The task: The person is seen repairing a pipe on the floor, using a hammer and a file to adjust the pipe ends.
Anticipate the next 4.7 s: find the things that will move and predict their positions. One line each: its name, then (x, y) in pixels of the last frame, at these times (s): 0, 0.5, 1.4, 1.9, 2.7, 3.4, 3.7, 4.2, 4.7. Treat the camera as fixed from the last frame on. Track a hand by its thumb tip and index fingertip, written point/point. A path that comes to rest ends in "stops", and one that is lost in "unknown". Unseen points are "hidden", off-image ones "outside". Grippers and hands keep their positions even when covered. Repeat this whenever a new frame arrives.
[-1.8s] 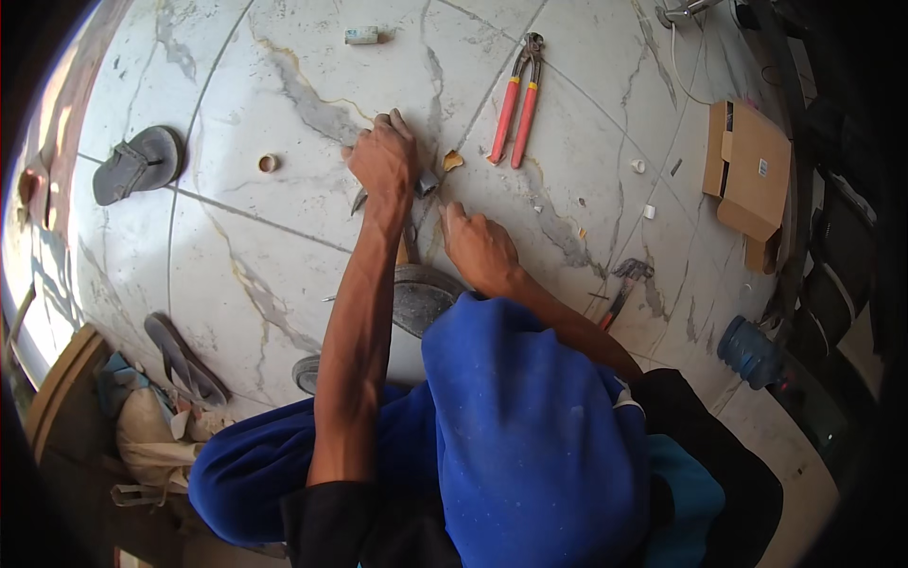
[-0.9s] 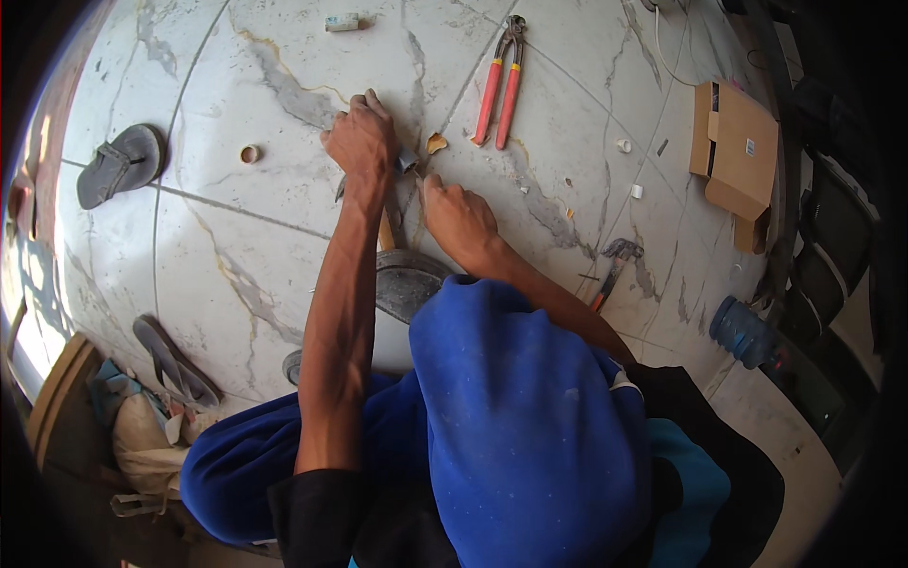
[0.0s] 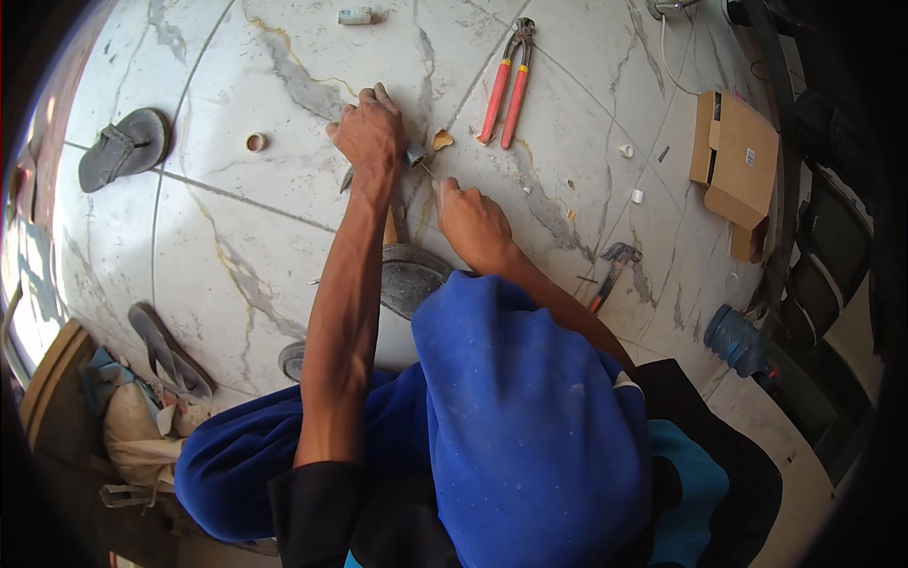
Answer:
short gray pipe: (411, 153) (405, 151) (404, 148) (408, 151) (409, 147) (433, 146) (423, 133) (471, 169) (490, 207)
orange and black hacksaw blade: (428, 172) (440, 190) (419, 166) (422, 167) (422, 162) (506, 206) (535, 223) (527, 192) (527, 192)
left hand: (382, 82)/(372, 98) (373, 81)/(365, 96) (375, 79)/(364, 95) (374, 87)/(368, 101) (374, 78)/(366, 90) (402, 85)/(396, 100) (384, 73)/(393, 93) (422, 103)/(444, 120) (424, 138)/(462, 156)
right hand: (443, 191)/(453, 195) (454, 213)/(469, 220) (441, 191)/(443, 182) (445, 200)/(449, 194) (443, 184)/(450, 181) (472, 191)/(478, 191) (542, 242)/(550, 246) (465, 219)/(482, 152) (460, 242)/(477, 179)

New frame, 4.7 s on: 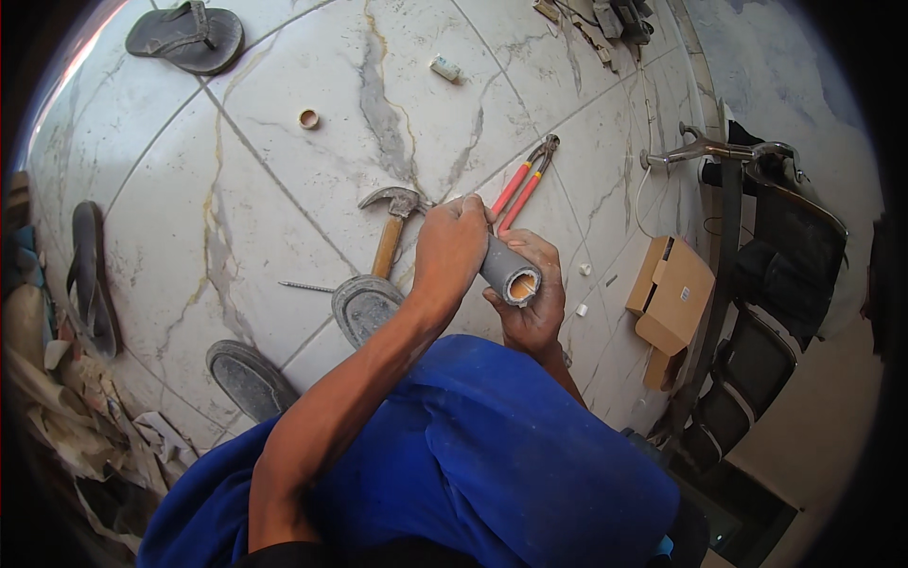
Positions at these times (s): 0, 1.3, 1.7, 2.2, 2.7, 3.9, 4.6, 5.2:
short gray pipe: (505, 268) (150, 219) (262, 252) (468, 293) (397, 371) (408, 394) (431, 407) (431, 407)
thin steel chisel rod: (308, 287) (298, 282) (394, 211) (585, 393) (522, 395) (505, 414) (444, 446) (417, 386)
orange-handled claw hammer: (550, 371) (550, 371) (550, 371) (550, 371) (550, 371) (550, 371) (550, 371) (525, 382)
left hand: (472, 194)/(487, 223) (179, 208)/(149, 173) (277, 248)/(263, 224) (483, 313)/(479, 285) (398, 379)/(409, 362) (405, 398)/(412, 380) (422, 444)/(442, 432) (421, 406)/(416, 391)
right hand: (472, 288)/(514, 239) (308, 285)/(314, 272) (411, 193)/(413, 203) (586, 389)/(584, 376) (525, 398)/(521, 385) (500, 408)/(496, 405) (443, 458)/(458, 446) (514, 382)/(530, 383)

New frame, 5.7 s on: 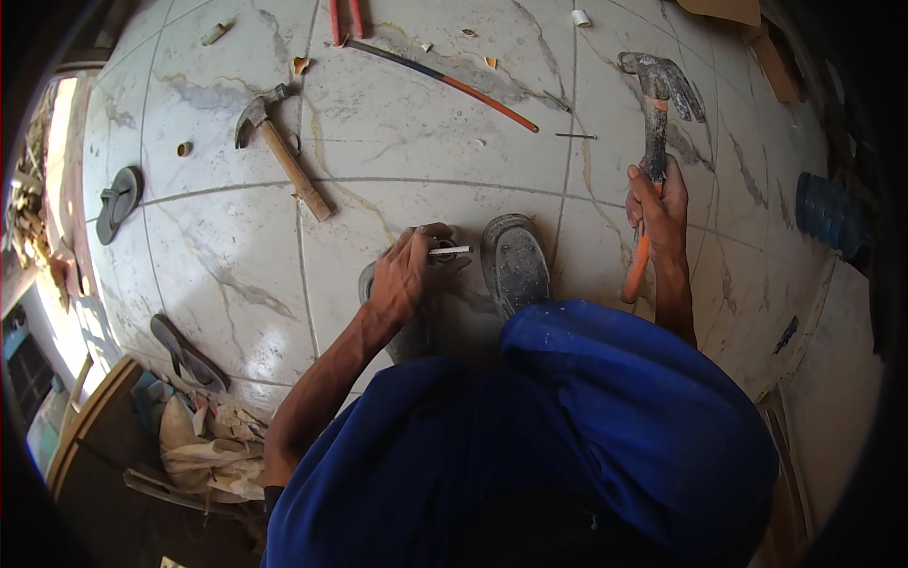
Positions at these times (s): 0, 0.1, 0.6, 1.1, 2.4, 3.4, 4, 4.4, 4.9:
short gray pipe: (445, 243) (447, 246) (447, 278) (441, 272) (448, 277) stops
thin steel chisel rod: (447, 250) (439, 246) (445, 269) (419, 307) (421, 320) (467, 299) stops
orange-handled claw hammer: (654, 153) (652, 154) (592, 166) (586, 184) (573, 188) (593, 226) stops
left hand: (461, 267)/(440, 231) (469, 258)/(434, 231) (475, 282)/(432, 264) (431, 292)/(432, 266) (448, 314)/(425, 301) (534, 345)/(495, 355) (530, 339)/(498, 349) stops
right hand: (631, 165)/(640, 169) (625, 172)/(637, 175) (567, 202)/(579, 189) (571, 220)/(573, 208) (554, 223)/(558, 205) (581, 262)/(583, 246) stops

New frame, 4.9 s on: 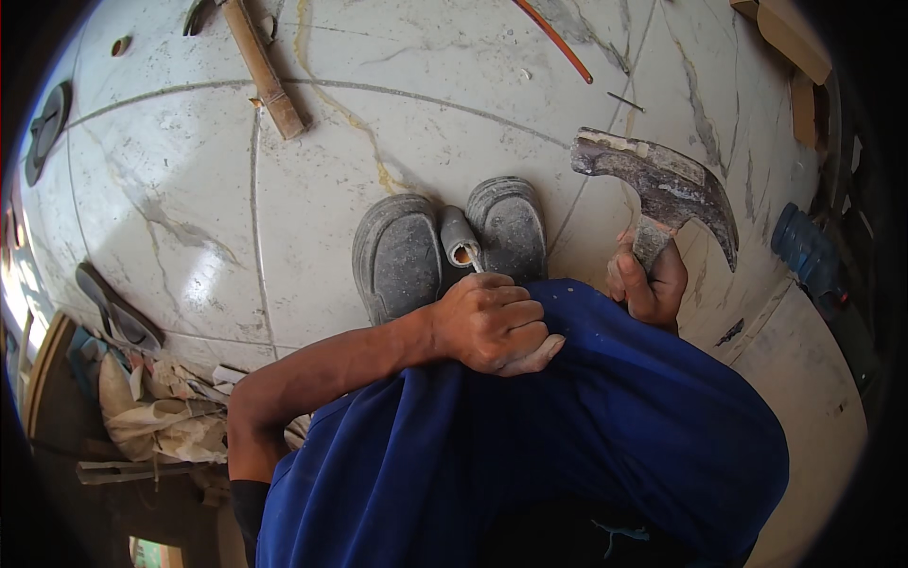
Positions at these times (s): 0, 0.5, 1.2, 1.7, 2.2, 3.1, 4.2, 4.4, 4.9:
thin steel chisel rod: (477, 263) (477, 262) (475, 261) (516, 296) (517, 292) (516, 293) (492, 282) (491, 284) (499, 296)
orange-handled claw hammer: (655, 224) (651, 229) (655, 226) (685, 332) (665, 356) (631, 350) (636, 359) (631, 363) (629, 374)
left hand: (552, 327)/(508, 335) (555, 329)/(509, 334) (553, 324)/(509, 328) (539, 256)/(498, 277) (534, 251)/(504, 276) (530, 252)/(502, 274) (520, 298)/(491, 218) (524, 294)/(492, 219) (515, 250)/(491, 266)
right hand: (622, 250)/(620, 231) (617, 254)/(619, 233) (619, 256)/(619, 234) (646, 323)/(658, 290) (648, 349)/(661, 313) (642, 323)/(644, 311) (639, 324)/(645, 314) (637, 327)/(639, 317) (632, 327)/(637, 321)

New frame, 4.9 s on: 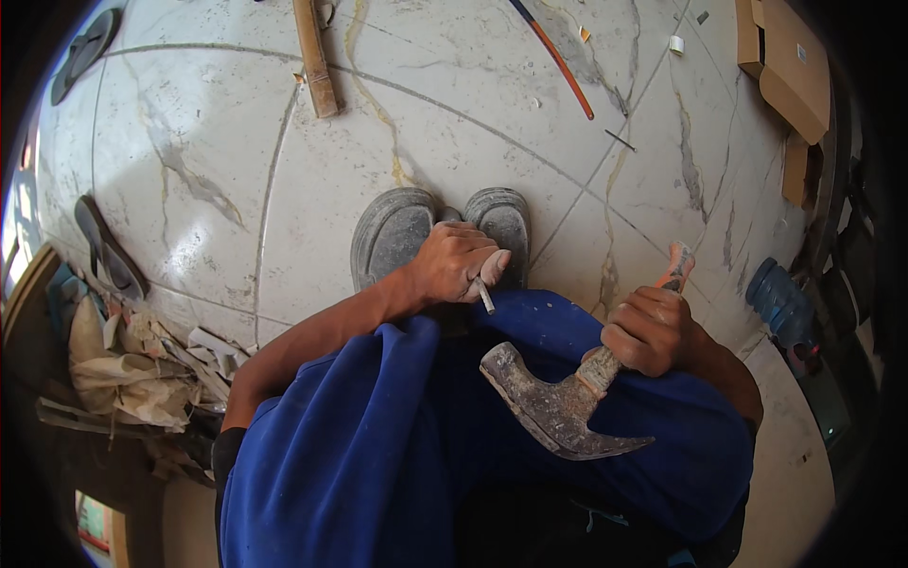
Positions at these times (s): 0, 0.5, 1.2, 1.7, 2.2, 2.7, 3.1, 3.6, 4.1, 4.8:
short gray pipe: (450, 217) (450, 217) (450, 217) (455, 226) (460, 235) (459, 255) (475, 280) (459, 284) (467, 291) (466, 256)
thin steel chisel rod: (482, 293) (482, 294) (483, 295) (475, 277) (462, 207) (486, 191) (500, 262) (481, 275) (508, 284) (521, 258)
orange-handled claw hammer: (596, 373) (581, 354) (589, 368) (626, 285) (607, 199) (597, 199) (603, 210) stops
left hand: (503, 253)/(479, 265) (500, 252)/(480, 265) (502, 253)/(482, 264) (497, 273)/(482, 244) (465, 240)/(468, 210) (471, 261)/(464, 225) (468, 282)/(467, 253) (456, 288)/(452, 261) (467, 281)/(467, 264) (476, 265)/(474, 246)
right hand: (602, 332)/(607, 324) (602, 323)/(608, 314) (609, 326)/(618, 320) (609, 284)/(627, 265) (599, 212)/(612, 208) (598, 207)/(617, 201) (539, 271)/(548, 254) (515, 295)/(523, 290) (554, 300)/(561, 296) (546, 275)/(560, 268)

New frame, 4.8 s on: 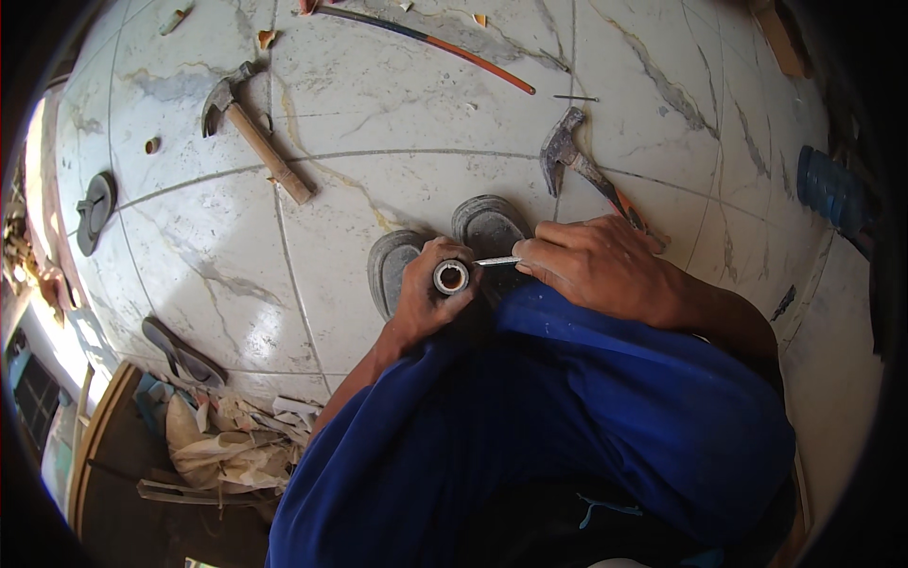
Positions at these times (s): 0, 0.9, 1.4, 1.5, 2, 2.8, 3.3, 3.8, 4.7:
short gray pipe: (451, 277) (450, 263) (459, 271) (460, 272) (462, 271) (444, 254) stops
thin steel chisel rod: (498, 261) (512, 261) (492, 284) (490, 289) (489, 292) (502, 307) stops
orange-handled claw hammer: (590, 173) (590, 173) (590, 173) (590, 173) (590, 173) (590, 173) (590, 173) (591, 166) (640, 378)
left hand: (478, 278)/(468, 262) (468, 264)/(448, 236) (477, 277)/(456, 238) (477, 278)/(456, 238) (473, 277)/(459, 239) (511, 299)/(495, 240) (509, 291)/(501, 264) (513, 285)/(482, 290) (507, 272)/(481, 285)
right hand: (528, 268)/(542, 256) (503, 266)/(491, 249) (491, 288)/(478, 275) (490, 290)/(475, 279) (491, 293)/(476, 282) (491, 296)/(475, 285) (515, 297)/(503, 257) (591, 176)/(601, 156) (625, 338)/(616, 323)

